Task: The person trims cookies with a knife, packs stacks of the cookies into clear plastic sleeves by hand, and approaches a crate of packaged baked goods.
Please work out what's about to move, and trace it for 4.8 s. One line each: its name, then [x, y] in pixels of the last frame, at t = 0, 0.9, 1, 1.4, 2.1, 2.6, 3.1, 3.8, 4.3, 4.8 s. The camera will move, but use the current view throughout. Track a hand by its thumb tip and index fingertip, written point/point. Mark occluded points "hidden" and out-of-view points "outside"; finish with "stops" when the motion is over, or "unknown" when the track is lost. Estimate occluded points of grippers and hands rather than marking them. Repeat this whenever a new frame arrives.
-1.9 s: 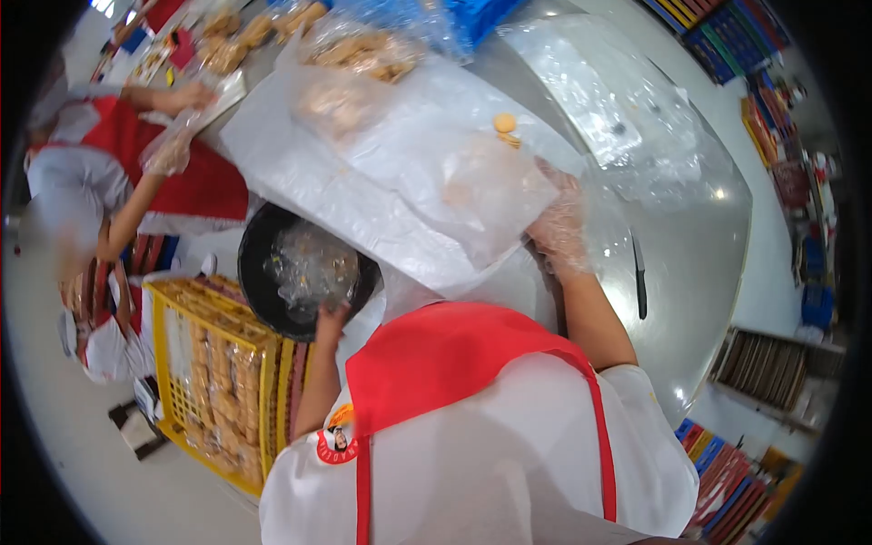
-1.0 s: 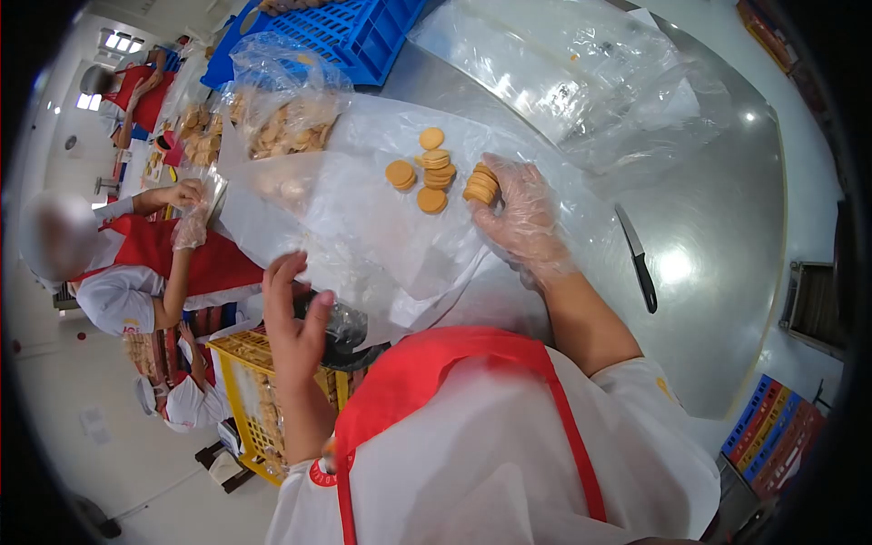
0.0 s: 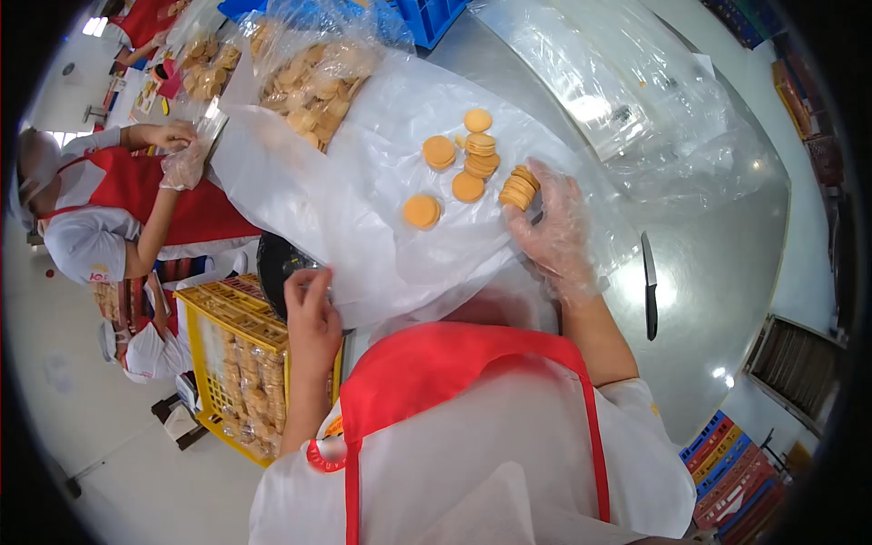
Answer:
stack of round cookies: [519, 188] [506, 207] [506, 208] [515, 211] [509, 205] [509, 197] hidden hidden [466, 189] [422, 275]
clear plastic sleeve: hidden hidden hidden hidden hidden [588, 179] [598, 211] [481, 276] [429, 256] [401, 279]
white plastic sheet: [395, 204] [396, 192] [398, 189] [375, 168] stops
left hand: [323, 307]/[330, 271] [368, 291]/[365, 261] [363, 291]/[359, 264] [392, 275]/[394, 253] [603, 221]/[592, 196] [604, 207]/[589, 176] [575, 151]/[576, 141] [460, 233]/[449, 233] [406, 204]/[415, 202] [406, 253]/[412, 250]
right hand: [514, 207]/[533, 162] [498, 224]/[524, 183] [500, 227]/[524, 184] [511, 230]/[531, 188] [504, 232]/[521, 193] [499, 237]/[509, 203] [503, 234]/[514, 205] [476, 178]/[464, 165] [466, 198]/[456, 179] [429, 299]/[419, 245]

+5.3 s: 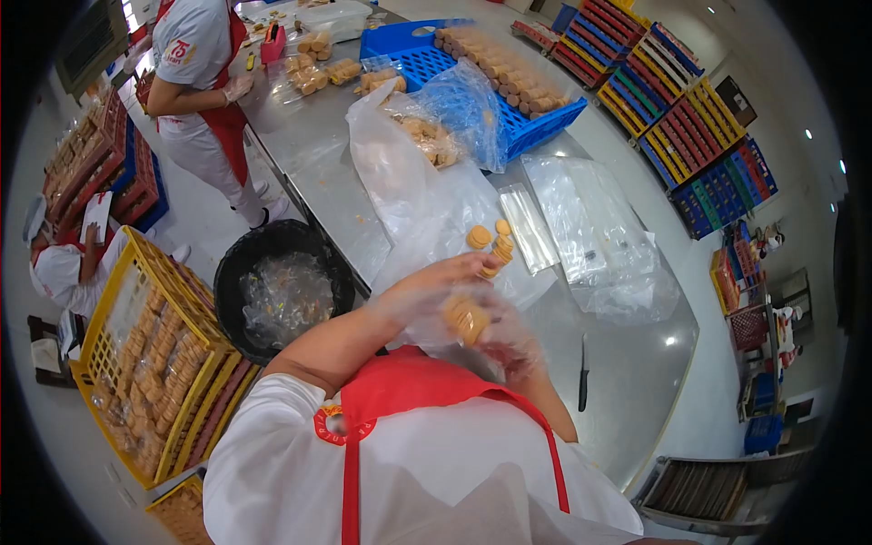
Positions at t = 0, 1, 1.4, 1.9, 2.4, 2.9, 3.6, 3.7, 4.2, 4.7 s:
stack of round cookies: [466, 319] [470, 237] [470, 212] [449, 268] [438, 297] [399, 278] [390, 274] [391, 274] [396, 272] [397, 269]
clear plastic sleeve: [456, 311] [483, 261] [478, 240] [469, 287] [461, 313] [413, 279] [395, 266] [395, 266] [401, 265] [402, 263]
short stack of round cookies: [460, 268] [460, 268] [460, 268] [460, 268] [460, 268] [460, 268] [455, 267] [455, 268] [499, 258] [500, 272]
left hand: [485, 272]/[498, 268] [477, 241]/[484, 230] [484, 255]/[489, 246] [415, 216]/[424, 218] [444, 265]/[451, 275] [377, 233]/[404, 253] [356, 228]/[401, 239] [354, 230]/[400, 241] [360, 221]/[403, 251] [365, 221]/[401, 250]
right hand: [480, 331]/[460, 291] [465, 260]/[484, 232] [461, 233]/[485, 206] [450, 288]/[459, 253] [440, 311]/[438, 278] [505, 288]/[500, 280] [454, 276]/[460, 264] [455, 275]/[460, 265] [517, 250]/[493, 244] [514, 287]/[507, 248]

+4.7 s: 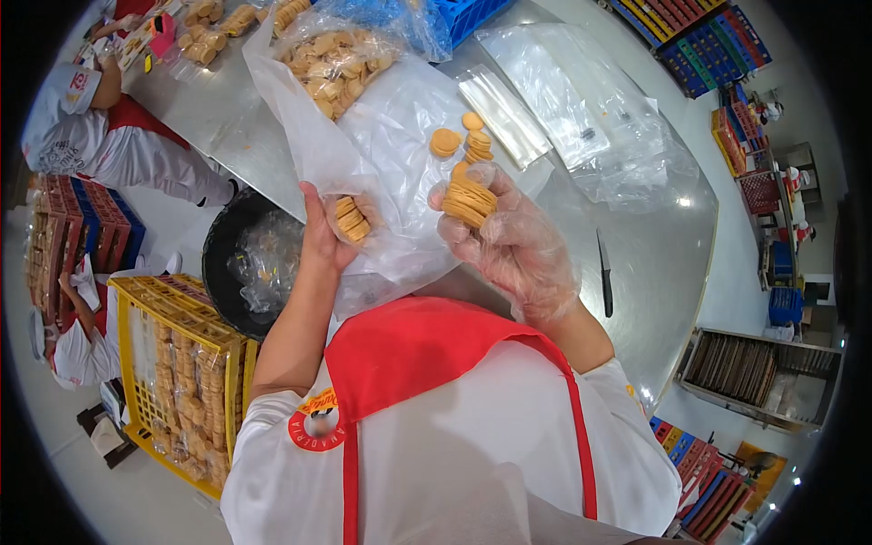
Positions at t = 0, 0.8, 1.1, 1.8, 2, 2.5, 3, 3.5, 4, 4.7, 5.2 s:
short stack of round cookies: [469, 202] [426, 202] [435, 179] [406, 179] stops
uneven stack of round cookies: [478, 146] [478, 146] [478, 146] [478, 146] [478, 146] [478, 146] [478, 146] [478, 146] [476, 147] [495, 158] [515, 172]
black-handled knife: [605, 272] [605, 272] [605, 272] [605, 272] [605, 272] [602, 260] [581, 268] hidden hidden hidden [582, 272]
right hand: [489, 230]/[468, 169] [432, 217]/[432, 185] [440, 191]/[439, 160] [410, 171]/[413, 165] [433, 177]/[436, 159] [599, 265]/[608, 253] [572, 248]/[589, 229] [475, 174]/[486, 133] [477, 155]/[480, 130] [496, 166]/[500, 135] [510, 177]/[519, 152]

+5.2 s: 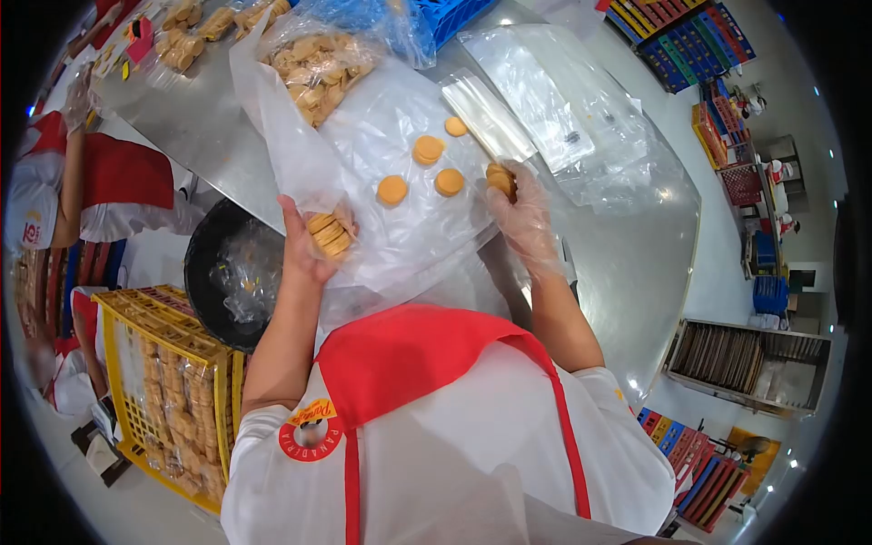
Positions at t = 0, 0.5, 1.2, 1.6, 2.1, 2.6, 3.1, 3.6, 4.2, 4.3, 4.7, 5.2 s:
uneven stack of round cookies: [500, 180] [483, 198] [488, 196] [488, 197] [485, 206] stops
single round cookie: [455, 125] [455, 125] [455, 125] [455, 125] [455, 125] [455, 125] [447, 129] [484, 126] [521, 163] [526, 168] [530, 171] [479, 165]
right hand: [496, 185]/[504, 159] [483, 205]/[490, 176] [489, 209]/[493, 192] [483, 209]/[493, 196] [526, 173]/[539, 159] [485, 165]/[487, 158] [453, 130]/[457, 126] [497, 127]/[487, 108] [536, 162]/[522, 143] [536, 169]/[525, 149] [528, 172]/[521, 156] [489, 163]/[482, 155]

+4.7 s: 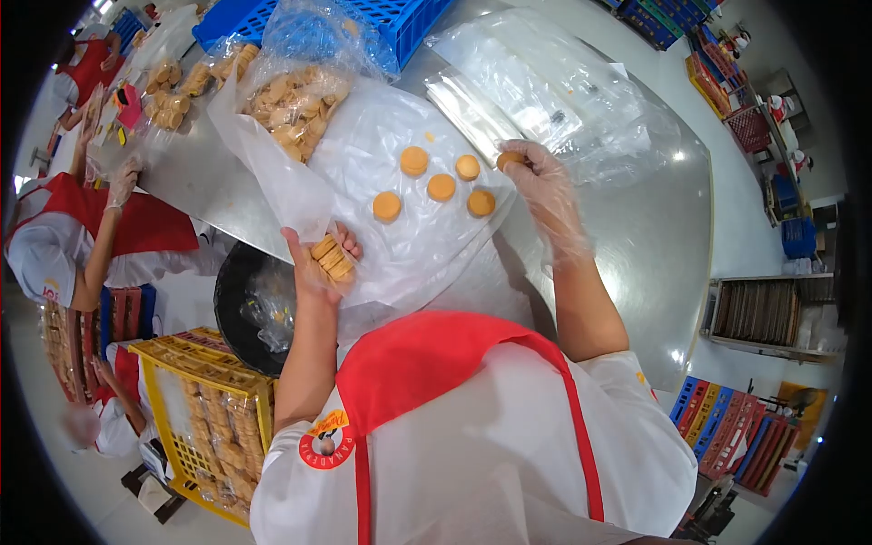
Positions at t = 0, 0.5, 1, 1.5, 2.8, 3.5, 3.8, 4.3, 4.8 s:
stack of round cookies: [331, 258] [330, 258] [330, 261] [331, 261] [327, 262] [331, 261] [336, 256] [342, 260] [350, 268]
clear plastic sleeve: [327, 248] [326, 249] [326, 251] [327, 251] [324, 254] [330, 253] [338, 248] [360, 248] [377, 268]
uneven stack of round cookies: [481, 203] [481, 203] [481, 203] [481, 203] [477, 202] [463, 215] [420, 241] [403, 251] [408, 260]
single round cookie: [511, 161] [463, 165] [464, 164] hidden hidden hidden hidden hidden hidden
left hand: [279, 226]/[329, 231] [277, 225]/[328, 232] [273, 228]/[326, 230] [277, 226]/[327, 232] [271, 231]/[323, 238] [276, 229]/[329, 236] [281, 231]/[330, 234] [288, 234]/[333, 231] [335, 265]/[346, 234]
right hand: [510, 162]/[500, 148] [474, 161]/[466, 154] [494, 154]/[495, 148] [462, 172]/[466, 165] [473, 217]/[476, 198] [462, 231]/[456, 211] [423, 253]/[413, 233] [417, 268]/[389, 235] [404, 284]/[395, 248]

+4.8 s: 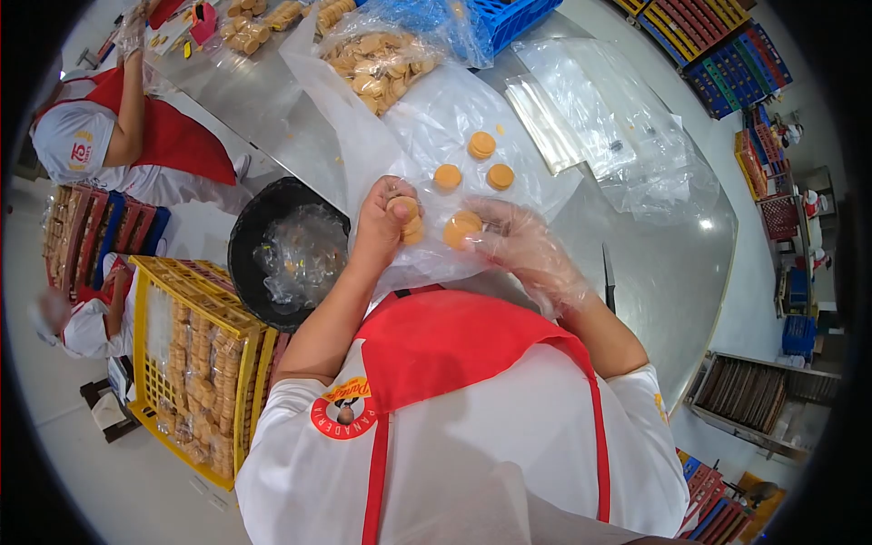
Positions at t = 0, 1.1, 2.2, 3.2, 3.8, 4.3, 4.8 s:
stack of round cookies: [406, 219] [424, 228] [387, 211] stops
clear plastic sleeve: [436, 225] [472, 246] [392, 205] stops
uneven stack of round cookies: [463, 229] [449, 232] [498, 210] [493, 206] [492, 203] [491, 205] [527, 194]
left hand: [397, 209]/[408, 189] [454, 273]/[435, 209] [345, 178]/[378, 180] stops
right hand: [464, 243]/[458, 211] [465, 231]/[442, 234] [497, 216]/[491, 215] [487, 218]/[491, 205] [488, 216]/[493, 199] [490, 217]/[496, 200] [535, 193]/[537, 180]

